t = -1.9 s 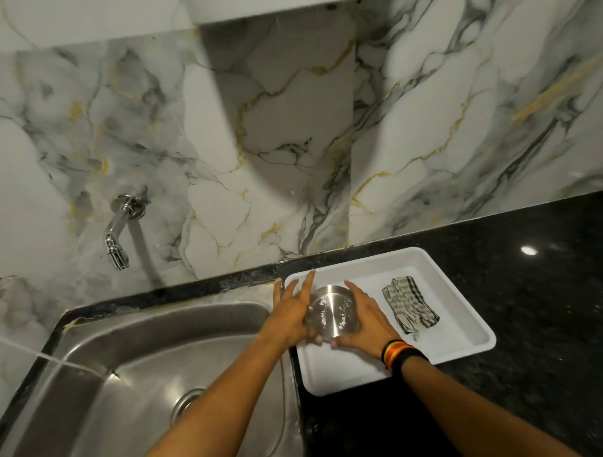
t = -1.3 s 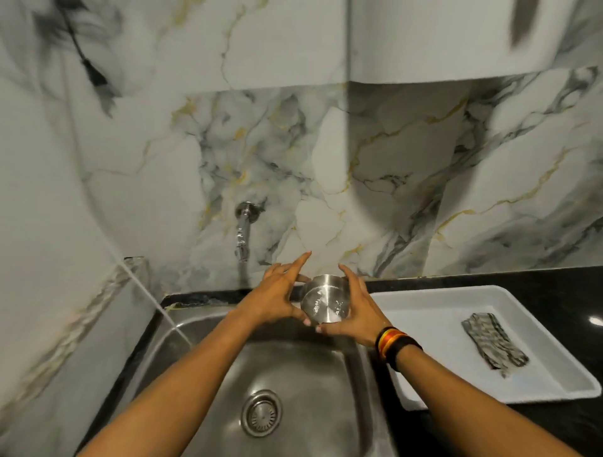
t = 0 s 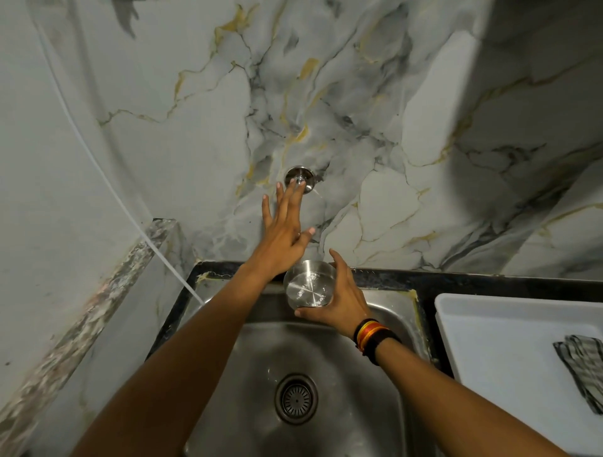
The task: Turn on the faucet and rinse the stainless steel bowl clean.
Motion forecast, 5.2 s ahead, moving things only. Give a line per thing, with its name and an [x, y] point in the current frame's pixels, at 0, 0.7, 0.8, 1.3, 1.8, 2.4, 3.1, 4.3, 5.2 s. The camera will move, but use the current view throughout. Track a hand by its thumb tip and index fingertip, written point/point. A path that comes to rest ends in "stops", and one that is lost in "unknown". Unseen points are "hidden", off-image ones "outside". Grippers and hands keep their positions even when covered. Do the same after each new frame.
stainless steel bowl: [310, 285] [308, 279] [301, 278] [300, 285] [309, 298] [367, 328] [363, 332] [337, 358] [340, 351]
left hand: [313, 225]/[298, 183] [312, 223]/[302, 184] [312, 223]/[302, 185] [313, 224]/[301, 185] [312, 226]/[295, 186] [327, 227]/[311, 184] [331, 237]/[313, 189] [335, 240]/[313, 190] [332, 245]/[317, 194]
right hand: [295, 313]/[332, 249] [288, 307]/[329, 244] [279, 306]/[318, 240] [280, 314]/[321, 250] [293, 328]/[331, 265] [350, 363]/[380, 300] [339, 356]/[361, 308] [350, 328]/[340, 357] [360, 325]/[341, 351]

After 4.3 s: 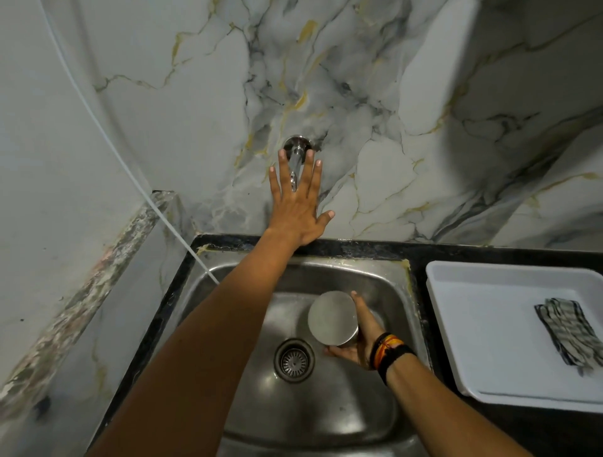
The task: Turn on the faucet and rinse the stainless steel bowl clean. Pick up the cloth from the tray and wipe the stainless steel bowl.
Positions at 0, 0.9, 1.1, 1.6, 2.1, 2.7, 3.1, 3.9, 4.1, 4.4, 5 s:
stainless steel bowl: [334, 318] [337, 312] [365, 299] [380, 321] [441, 315] [504, 328] [489, 319] [397, 310] [390, 308] [398, 310] [397, 304]
black and white checked cloth: [570, 332] [570, 332] [570, 332] [570, 332] [570, 332] [506, 306] [490, 268] [356, 287] [366, 278] [366, 313] [368, 300]
left hand: [333, 208]/[312, 158] [329, 213]/[315, 163] [326, 215]/[328, 179] [345, 283]/[384, 299] [415, 279]/[449, 288] [478, 298]/[504, 303] [469, 287]/[490, 292] [375, 279]/[413, 292] [369, 275]/[409, 287] [382, 278]/[413, 295] [371, 269]/[421, 291]
right hand: [346, 291]/[336, 319] [356, 287]/[338, 312] [378, 277]/[362, 310] [377, 343]/[407, 311] [541, 323]/[566, 298] [568, 339]/[569, 308] [593, 299]/[577, 278] [417, 327]/[384, 304] [418, 312]/[400, 288] [424, 345]/[402, 339] [434, 334]/[415, 329]

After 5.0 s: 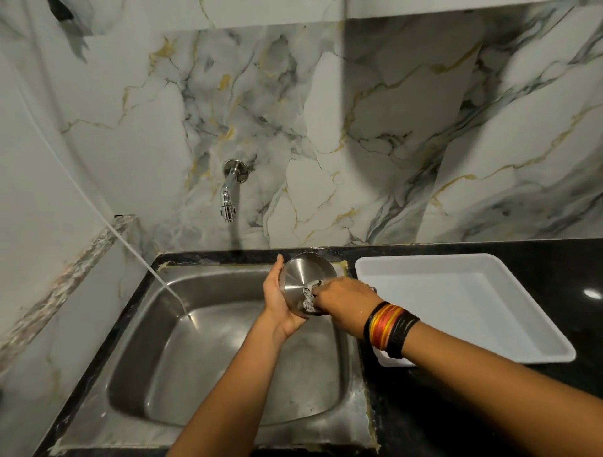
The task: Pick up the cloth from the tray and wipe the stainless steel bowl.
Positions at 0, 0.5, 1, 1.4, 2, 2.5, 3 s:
stainless steel bowl: [306, 283] [308, 294] [312, 282] [308, 290] [291, 275] [296, 272] [307, 265]
black and white checked cloth: [312, 298] [308, 277] [318, 308] [332, 260] [306, 288] [346, 270] [338, 272]
left hand: [284, 257]/[323, 270] [289, 264]/[326, 277] [292, 262]/[328, 278] [273, 267]/[314, 276] [265, 271]/[298, 268] [269, 269]/[292, 259] [280, 263]/[300, 252]
right hand: [331, 301]/[319, 300] [320, 292]/[311, 280] [309, 296]/[298, 301] [351, 266]/[333, 250] [315, 326]/[307, 274] [362, 278]/[356, 256] [342, 278]/[340, 248]

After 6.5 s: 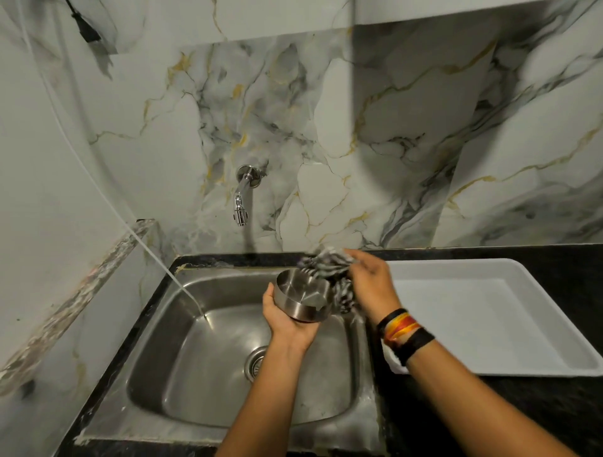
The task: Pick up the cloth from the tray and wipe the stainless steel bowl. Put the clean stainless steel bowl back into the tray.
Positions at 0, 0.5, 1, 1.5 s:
stainless steel bowl: [303, 295] [365, 295] [437, 299] [442, 301]
black and white checked cloth: [332, 271] [487, 280] [553, 319] [553, 319]
left hand: [280, 278]/[308, 273] [336, 277]/[375, 278] [412, 278]/[435, 279] [404, 282]/[414, 292]
right hand: [347, 265]/[333, 257] [501, 283]/[491, 280] [488, 285]/[477, 294] [469, 300]/[471, 314]

